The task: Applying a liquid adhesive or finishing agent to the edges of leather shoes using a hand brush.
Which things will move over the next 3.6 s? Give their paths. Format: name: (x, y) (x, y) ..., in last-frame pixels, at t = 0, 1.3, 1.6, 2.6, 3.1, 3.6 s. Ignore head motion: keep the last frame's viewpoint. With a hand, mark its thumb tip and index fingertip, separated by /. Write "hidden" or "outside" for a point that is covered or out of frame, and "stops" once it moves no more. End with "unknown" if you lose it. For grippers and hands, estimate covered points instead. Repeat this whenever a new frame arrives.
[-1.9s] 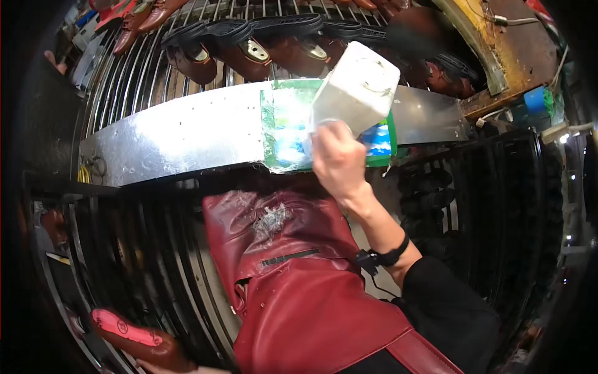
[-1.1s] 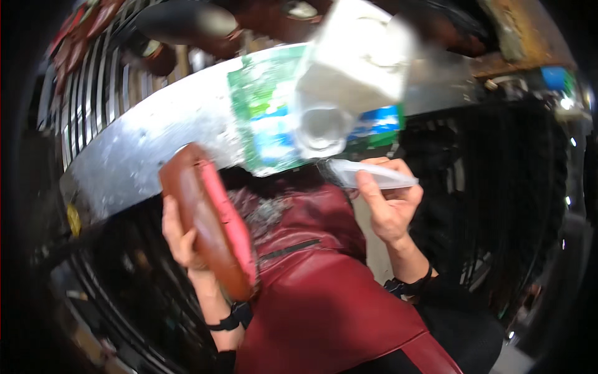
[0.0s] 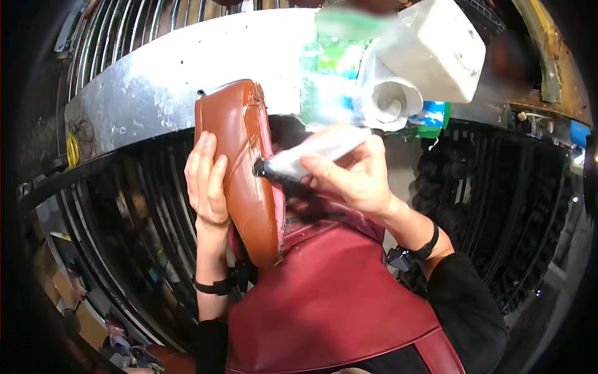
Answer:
white-handled glue brush: (311, 154) (418, 108) (393, 109) (368, 194) (368, 236) (409, 225)
brown leather shoe: (241, 170) (227, 68) (208, 28) (279, 168) (261, 167) (254, 174)
left hand: (227, 164)/(220, 153) (229, 106)/(222, 40) (192, 98)/(173, 48) (227, 180)/(235, 136) (200, 144)/(221, 127) (253, 176)/(233, 147)
right hand: (306, 162)/(303, 152) (399, 142)/(390, 82) (394, 107)/(387, 103) (372, 197)/(363, 188) (361, 243)/(362, 231) (401, 236)/(391, 224)

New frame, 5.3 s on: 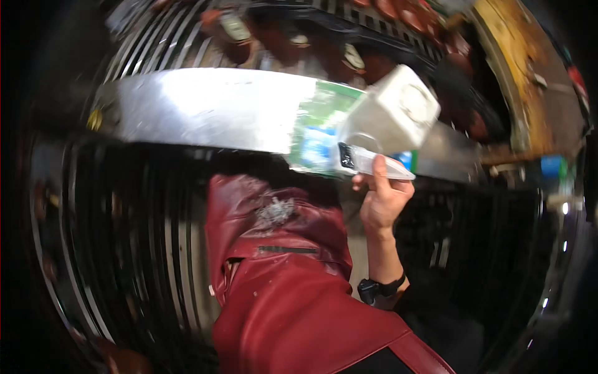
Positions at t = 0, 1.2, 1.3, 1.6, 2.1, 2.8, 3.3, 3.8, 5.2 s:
white-handled glue brush: (374, 164) (293, 110) (294, 112) (288, 213) (308, 226) (334, 132) (374, 170) (330, 193) (354, 146)
brown leather shoe: hidden (236, 179) (236, 180) (235, 177) (243, 175) (240, 81) (261, 175) (257, 189) (245, 153)
left hand: (111, 350)/(108, 339) (234, 182)/(224, 169) (234, 182)/(224, 169) (238, 179)/(226, 159) (243, 163)/(235, 136) (229, 119)/(220, 74) (230, 189)/(231, 159) (218, 183)/(236, 167) (269, 160)/(260, 135)
right hand: (380, 159)/(376, 157) (290, 110)/(287, 115) (290, 108)/(287, 113) (283, 222)/(274, 212) (298, 231)/(300, 218) (327, 136)/(330, 125) (389, 160)/(376, 167) (330, 192)/(326, 188) (350, 166)/(328, 134)

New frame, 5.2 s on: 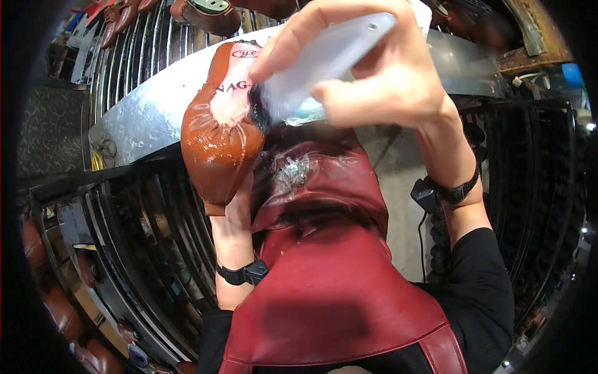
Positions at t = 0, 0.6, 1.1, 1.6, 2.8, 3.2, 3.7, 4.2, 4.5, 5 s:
white-handled glue brush: (320, 65) (323, 78) (346, 72) (360, 75) (282, 120) (266, 76) (303, 236) (317, 203) (325, 210) (303, 80)
brown leather shoe: (224, 126) (174, 54) (154, 40) (191, 22) stops
brown leather shoe: hidden hidden hidden outside (235, 150) (233, 156) (240, 158) (246, 164) (241, 149) (197, 67)
left hand: (247, 123)/(231, 101) (147, 53)/(146, 53) (164, 45)/(158, 59) outside (231, 165)/(224, 160) (231, 166)/(226, 160) (233, 156)/(222, 146) (239, 152)/(222, 132) (224, 136)/(211, 109) (214, 112)/(187, 72)
right hand: (325, 91)/(281, 63) (338, 70)/(325, 79) (367, 61)/(356, 65) (374, 69)/(360, 64) (282, 113)/(280, 115) (260, 71)/(261, 78) (307, 245)/(293, 230) (311, 211)/(307, 202) (316, 230)/(305, 204) (302, 93)/(298, 74)

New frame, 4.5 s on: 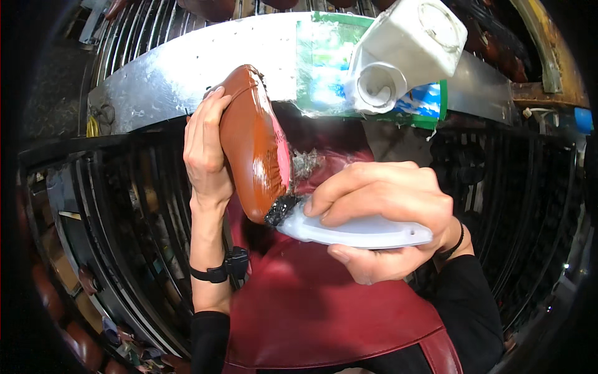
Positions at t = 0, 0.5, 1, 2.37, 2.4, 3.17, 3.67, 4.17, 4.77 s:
white-handled glue brush: (348, 225) (330, 78) (395, 104) (351, 207) (352, 207) (321, 94) (348, 87) (347, 100) (394, 101)
brown leather shoe: (252, 142) (219, 55) (261, 133) (242, 131) (242, 131) (189, 57) (162, 15) (188, 7) (188, 7)
brown leather shoe: hidden hidden hidden hidden hidden hidden hidden outside (173, 206)
left hand: (232, 124)/(223, 94) (223, 97)/(199, 50) (229, 161)/(227, 121) (206, 133)/(226, 113) (212, 135)/(227, 114) (160, 46)/(161, 40) (164, 15)/(141, 25) (156, 364)/(152, 348) (155, 241)/(148, 220)
right hand: (335, 244)/(328, 217) (326, 92)/(324, 71) (405, 93)/(395, 99) (342, 225)/(331, 203) (344, 222)/(331, 201) (344, 84)/(326, 93) (372, 74)/(359, 80) (378, 91)/(363, 91) (390, 95)/(390, 94)

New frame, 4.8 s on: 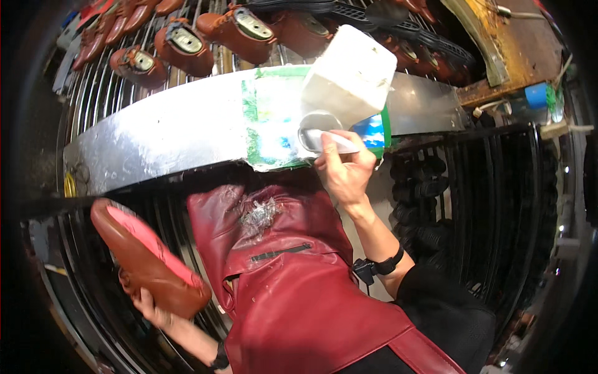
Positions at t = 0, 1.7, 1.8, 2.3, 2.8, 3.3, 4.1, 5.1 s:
white-handled glue brush: (332, 141) (277, 210) (274, 206) (268, 218) (290, 128) (326, 143) (281, 271) (222, 120)
brown leather shoe: (151, 260) (205, 203) (204, 203) (203, 178) (171, 98) (225, 190) (213, 192) (178, 188)
left hand: (140, 293)/(131, 274) (209, 196)/(189, 177) (209, 195)/(188, 176) (190, 166)/(173, 128) (171, 152)/(147, 112) (187, 224)/(181, 198) (172, 196)/(181, 179) (156, 190)/(161, 165)
right hand: (327, 137)/(328, 135) (270, 223)/(262, 215) (268, 209)/(262, 202) (268, 234)/(256, 213) (291, 126)/(288, 123) (344, 128)/(332, 139) (271, 279)/(271, 271) (247, 110)/(239, 114)

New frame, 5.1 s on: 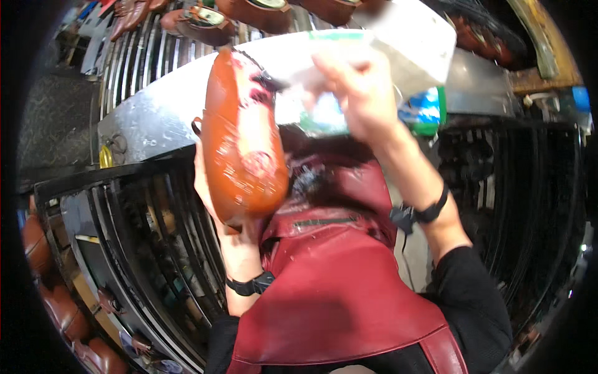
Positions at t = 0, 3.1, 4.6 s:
white-handled glue brush: (304, 75) (407, 122) (327, 235)
brown leather shoe: (243, 140) (198, 22) (198, 22)
left hand: (217, 141)/(224, 116) (247, 159)/(223, 158) (252, 157)/(240, 151)
right hand: (333, 67)/(323, 71) (423, 116)/(411, 119) (321, 241)/(311, 229)

